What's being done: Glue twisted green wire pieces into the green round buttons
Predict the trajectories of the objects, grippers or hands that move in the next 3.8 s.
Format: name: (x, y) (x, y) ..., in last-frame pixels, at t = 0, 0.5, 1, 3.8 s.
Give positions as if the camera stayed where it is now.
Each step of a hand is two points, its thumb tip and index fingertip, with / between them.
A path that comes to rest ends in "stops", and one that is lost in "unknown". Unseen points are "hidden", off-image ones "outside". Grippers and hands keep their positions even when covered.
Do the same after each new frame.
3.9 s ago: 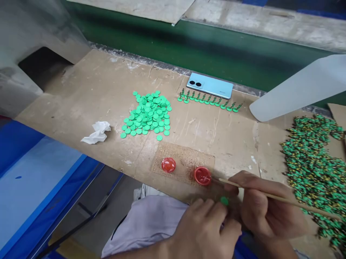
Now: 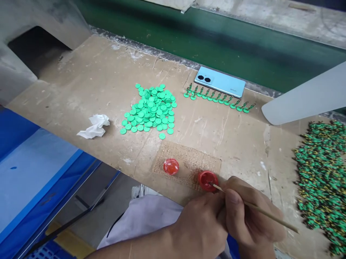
thin wooden glue brush: (253, 206) (260, 217) hidden outside
left hand: (226, 212)/(239, 209) (227, 213)/(235, 219) (236, 215)/(235, 211) (236, 213)/(238, 212)
right hand: (225, 191)/(220, 197) (227, 198)/(224, 204) unknown

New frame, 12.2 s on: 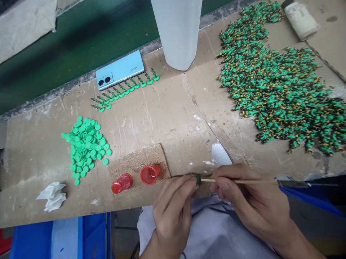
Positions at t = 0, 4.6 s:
thin wooden glue brush: (254, 182) (198, 181)
right hand: (220, 178)/(213, 181) (201, 189)/(207, 203)

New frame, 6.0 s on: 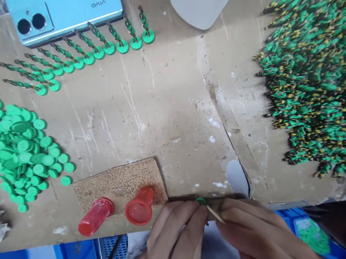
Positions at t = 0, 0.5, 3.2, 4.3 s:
thin wooden glue brush: (250, 231) outside (215, 224) (214, 223)
green round button with twisted wire piece: (201, 201) hidden (205, 210) hidden
left hand: (194, 216)/(203, 212) (197, 217)/(210, 211) (200, 229)/(209, 224) unknown

